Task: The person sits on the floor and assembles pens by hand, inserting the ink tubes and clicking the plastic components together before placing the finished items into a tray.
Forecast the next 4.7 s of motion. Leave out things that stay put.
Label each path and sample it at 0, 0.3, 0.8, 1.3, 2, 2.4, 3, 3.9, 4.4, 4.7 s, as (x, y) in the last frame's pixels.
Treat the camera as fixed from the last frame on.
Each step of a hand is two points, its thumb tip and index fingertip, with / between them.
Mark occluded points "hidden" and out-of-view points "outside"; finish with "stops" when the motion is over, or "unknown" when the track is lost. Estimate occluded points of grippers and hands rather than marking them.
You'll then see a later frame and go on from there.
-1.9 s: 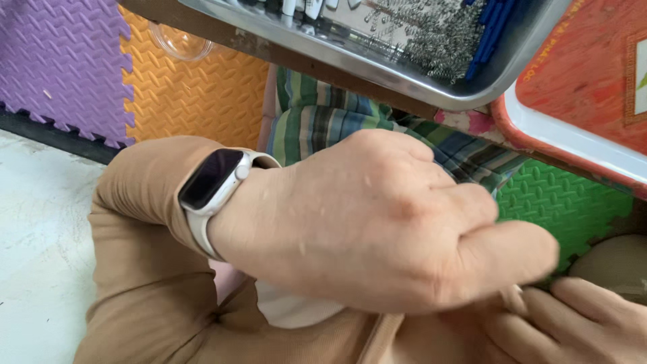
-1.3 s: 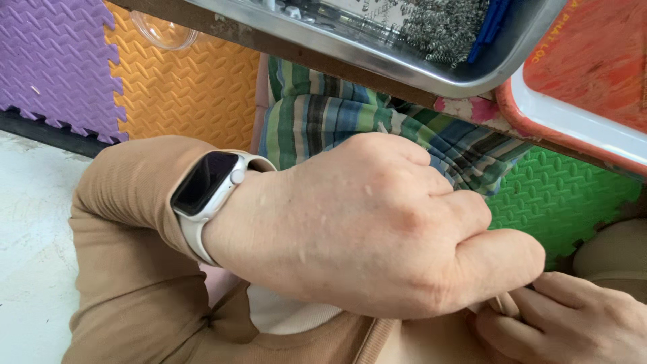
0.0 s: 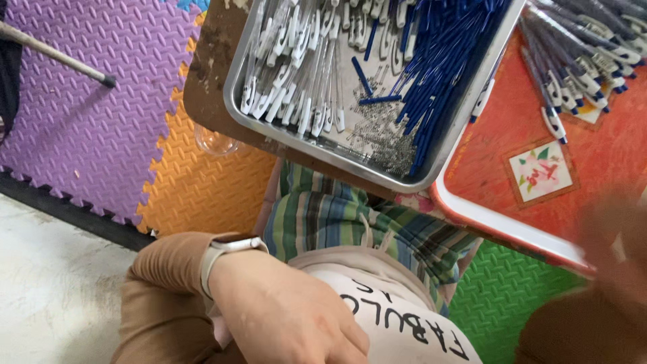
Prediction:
clear pen barrel with white clip: hidden hidden hidden hidden outside outside (402, 54) (393, 47) (400, 28) (400, 28)
assembled blue and white pen: (543, 96) (533, 79) (527, 67) (526, 49) hidden hidden hidden hidden hidden hidden
left hand: outside/(345, 360) (267, 358)/outside (370, 239)/(381, 231) outside outside outside (422, 47)/(442, 28) (414, 27)/(439, 7) (413, 27)/outside (412, 25)/outside
right hand: (570, 231)/(571, 233) (485, 108)/(506, 114) (526, 108)/(547, 95) (554, 15)/(559, 47) (391, 81)/(400, 87) (382, 96)/(379, 84) (465, 13)/(475, 13) (464, 27)/(464, 3) (400, 88)/(404, 85) (402, 92)/(405, 88)

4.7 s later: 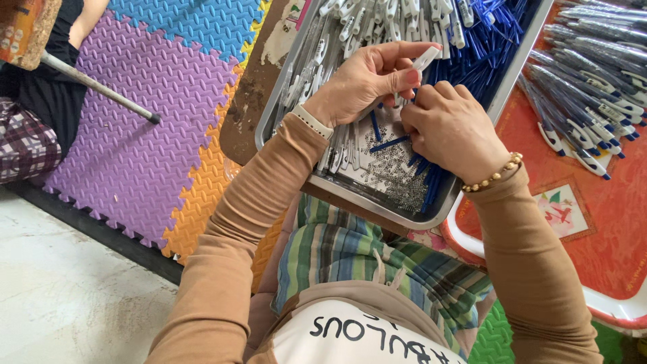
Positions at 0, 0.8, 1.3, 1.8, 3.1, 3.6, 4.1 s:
thin blue ink tube: hidden (496, 40) (510, 65) (493, 69) hidden hidden hidden
short blue pen plunger: hidden hidden hidden hidden (453, 105) (457, 81) (468, 83)
left hand: (418, 78)/(435, 47) (419, 69)/(442, 67) (422, 78)/(436, 97) (424, 84)/(446, 84) (416, 67)/(436, 60) (416, 67)/(433, 61) (425, 81)/(441, 76)
right hand: (413, 132)/(415, 129) (548, 46)/(542, 54) (584, 54)/(572, 61) (562, 52)/(558, 63) (435, 105)/(441, 98) (447, 78)/(445, 76) (470, 82)/(463, 78)

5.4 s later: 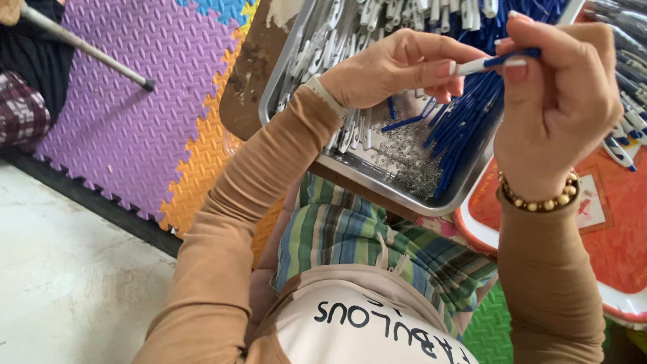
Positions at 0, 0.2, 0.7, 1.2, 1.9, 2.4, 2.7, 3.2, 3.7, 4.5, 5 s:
clear pen barrel with white clip: (433, 77) (430, 80) (435, 73) (433, 81) (433, 82) (432, 78) (429, 81) (438, 80) (445, 81) (443, 85) (442, 89)
short blue pen plunger: (511, 58) (508, 59) (508, 43) (491, 53) (496, 47) hidden hidden hidden hidden hidden hidden
left hand: (450, 72)/(485, 62) (448, 76)/(485, 61) (452, 68)/(481, 55) (452, 68)/(475, 62) (450, 64)/(471, 61) (449, 63)/(468, 60) (447, 63)/(465, 62) (454, 58)/(470, 71) (448, 81)/(483, 57) (449, 87)/(484, 63) (447, 91)/(483, 70)
right hand: (521, 59)/(515, 23) (521, 61)/(516, 18) (516, 43)/(508, 12) (500, 37)/(493, 33) (501, 36)/(511, 35) (490, 42)/(493, 41) (480, 46)/(484, 44) (494, 45)/(500, 42) (522, 34)/(508, 35) (518, 40)/(512, 53) (509, 50)/(502, 51)

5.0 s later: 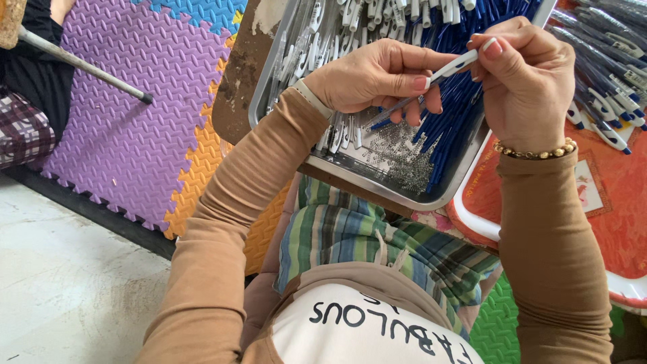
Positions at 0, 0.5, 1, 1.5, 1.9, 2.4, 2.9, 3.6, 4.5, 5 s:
clear pen barrel with white clip: (425, 85) (426, 81) (423, 72) outside hidden hidden hidden hidden hidden hidden
clear pen barrel with white clip: hidden hidden hidden hidden hidden hidden hidden hidden (403, 12) (416, 18)
left hand: (428, 87)/(464, 63) (430, 77)/(465, 55) (434, 68)/(461, 49) (431, 50)/(448, 43) (430, 58)/(446, 51) (424, 31)/(435, 31) (422, 26)/(423, 31) (417, 29)/(426, 19) (417, 17)/(417, 8) (424, 22)/(423, 15)
right hand: (486, 42)/(480, 43) (488, 36)/(478, 40) (478, 41)/(476, 39) outside outside (442, 69)/(457, 31) (452, 35)/(480, 23) outside/(506, 2) (385, 143)/(392, 130) (402, 133)/(410, 132)

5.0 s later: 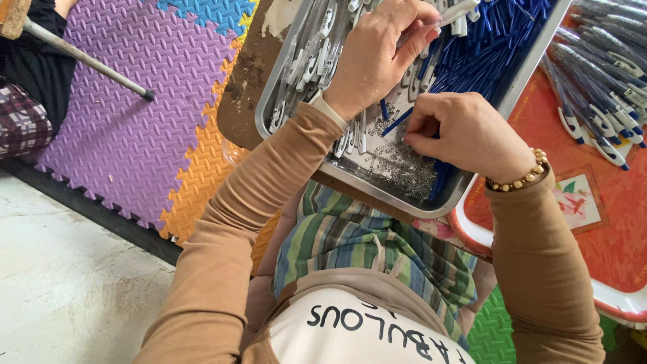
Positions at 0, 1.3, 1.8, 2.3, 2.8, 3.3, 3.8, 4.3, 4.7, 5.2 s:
clear pen barrel with white clip: (430, 25) (447, 59) (447, 58) (445, 49) (441, 43) (442, 42) (441, 44) (440, 55) (438, 62) (442, 55)
thin blue ink tube: hidden hidden hidden hidden hidden hidden (443, 76) (520, 38) (493, 46) hidden
left hand: (437, 30)/(436, 23) (447, 61)/(459, 48) (449, 63)/(461, 53) (444, 52)/(457, 44) (444, 46)/(454, 37) (444, 46)/(451, 37) (442, 45)/(449, 39) (444, 59)/(451, 48) (445, 64)/(451, 53) (446, 60)/(454, 48)
right hand: (409, 138)/(417, 137) (513, 29)/(529, 40) (509, 29)/(518, 42) (515, 35)/(508, 24) (469, 61)/(457, 58) (450, 86)/(450, 77) (452, 75)/(449, 74) (500, 29)/(506, 31) (494, 37)/(492, 39) (555, 43)/outside

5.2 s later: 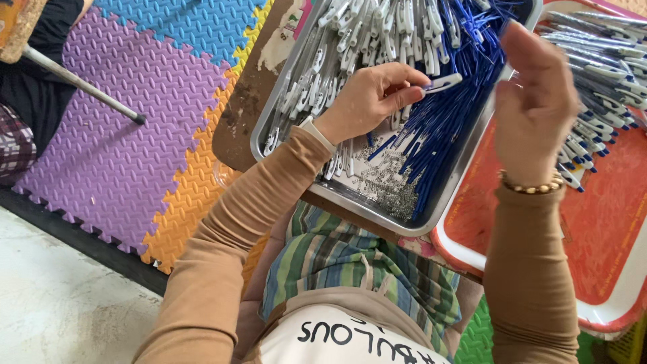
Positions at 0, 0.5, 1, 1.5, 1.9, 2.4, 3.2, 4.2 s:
clear pen barrel with white clip: (419, 91) (416, 81) (418, 89) (416, 91) (418, 88) (415, 111) (414, 99) (417, 104)
short blue pen plunger: hidden hidden (495, 70) (489, 74) (473, 74) (465, 106) (476, 81) (475, 80)
left hand: (422, 95)/(429, 86) (420, 86)/(427, 79) (421, 95)/(430, 87) (420, 93)/(430, 86) (419, 86)/(433, 85) (422, 111)/(427, 114) (420, 99)/(424, 115) (417, 105)/(440, 100)
right hand: (511, 84)/(516, 35) (435, 112)/(429, 105) (506, 66)/(518, 58) (501, 68)/(511, 56) (488, 69)/(497, 55) (466, 102)/(457, 83) (484, 78)/(493, 73) (483, 76)/(481, 74)

